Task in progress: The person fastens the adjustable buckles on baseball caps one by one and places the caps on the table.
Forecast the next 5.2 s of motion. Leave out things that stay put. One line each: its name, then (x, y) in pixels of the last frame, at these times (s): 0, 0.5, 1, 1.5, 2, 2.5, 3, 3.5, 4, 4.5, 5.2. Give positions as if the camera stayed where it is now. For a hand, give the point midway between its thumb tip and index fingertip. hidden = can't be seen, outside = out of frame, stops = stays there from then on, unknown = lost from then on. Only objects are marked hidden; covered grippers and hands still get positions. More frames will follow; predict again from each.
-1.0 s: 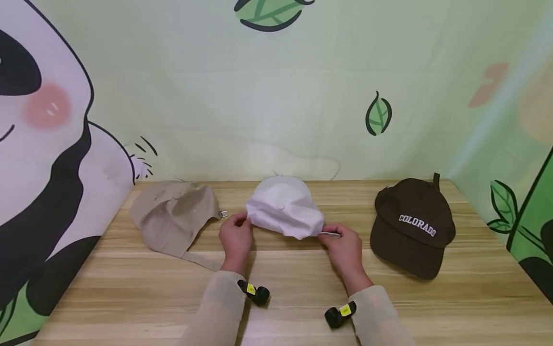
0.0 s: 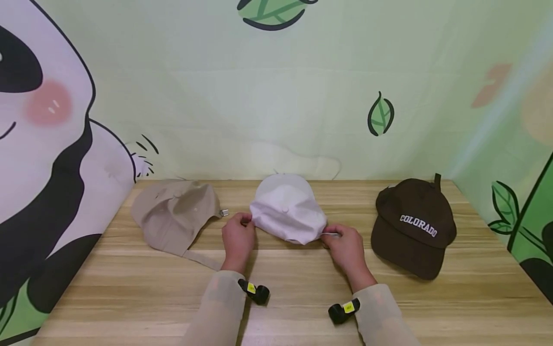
beige baseball cap: (176, 214) (176, 214) (176, 214) (176, 214) (176, 214) (176, 214) (174, 215) (174, 209) (172, 211) (172, 211) (166, 197)
left hand: (251, 215) (247, 213) (217, 213) (181, 210) (164, 231) (163, 242) (165, 241) (167, 224) (171, 229) (159, 221) (143, 210)
right hand: (315, 229) (318, 224) (297, 205) (248, 201) (225, 199) (218, 206) (217, 211) (213, 211) (207, 211) (208, 203) (206, 208)

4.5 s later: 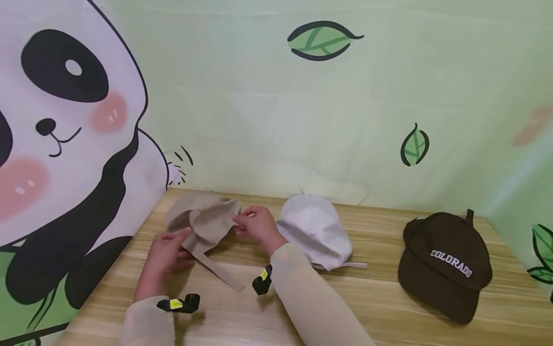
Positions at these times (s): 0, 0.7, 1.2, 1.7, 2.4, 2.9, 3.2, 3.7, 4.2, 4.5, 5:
beige baseball cap: (202, 220) (198, 205) (206, 203) (217, 202) (225, 197) (225, 197) (225, 196) (222, 200) (220, 201) (220, 200) (214, 195)
left hand: (189, 228) (177, 217) (193, 212) (207, 207) (208, 203) (210, 205) (208, 203) (205, 201) stops
right hand: (236, 215) (234, 220) (237, 214) (249, 207) (253, 206) (253, 204) (252, 207) (246, 213) (245, 217) (244, 219) (238, 220)

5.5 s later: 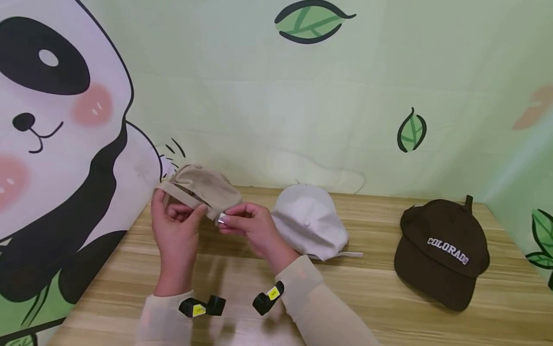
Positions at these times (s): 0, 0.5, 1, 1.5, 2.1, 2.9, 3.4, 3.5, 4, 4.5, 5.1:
left hand: (194, 191) (195, 191) (195, 192) (195, 193) (199, 194) stops

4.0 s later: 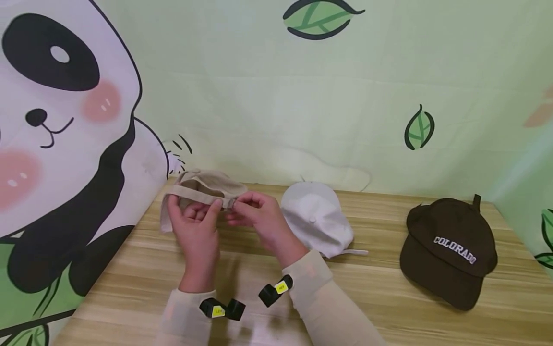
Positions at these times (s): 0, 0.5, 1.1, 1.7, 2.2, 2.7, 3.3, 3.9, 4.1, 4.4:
right hand: (234, 203) (241, 204) (237, 203) (240, 203) (238, 202) (239, 203) (238, 203) (241, 202) (240, 197) (242, 195)

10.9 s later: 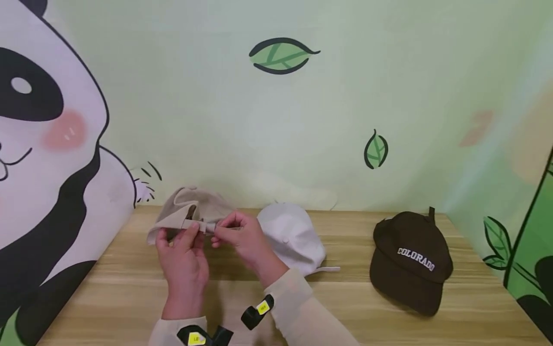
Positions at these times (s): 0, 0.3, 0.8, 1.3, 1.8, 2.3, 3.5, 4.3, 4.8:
beige baseball cap: hidden (193, 213) (192, 214) (194, 214) (193, 214) (194, 213) (191, 224) (199, 243) (201, 245)

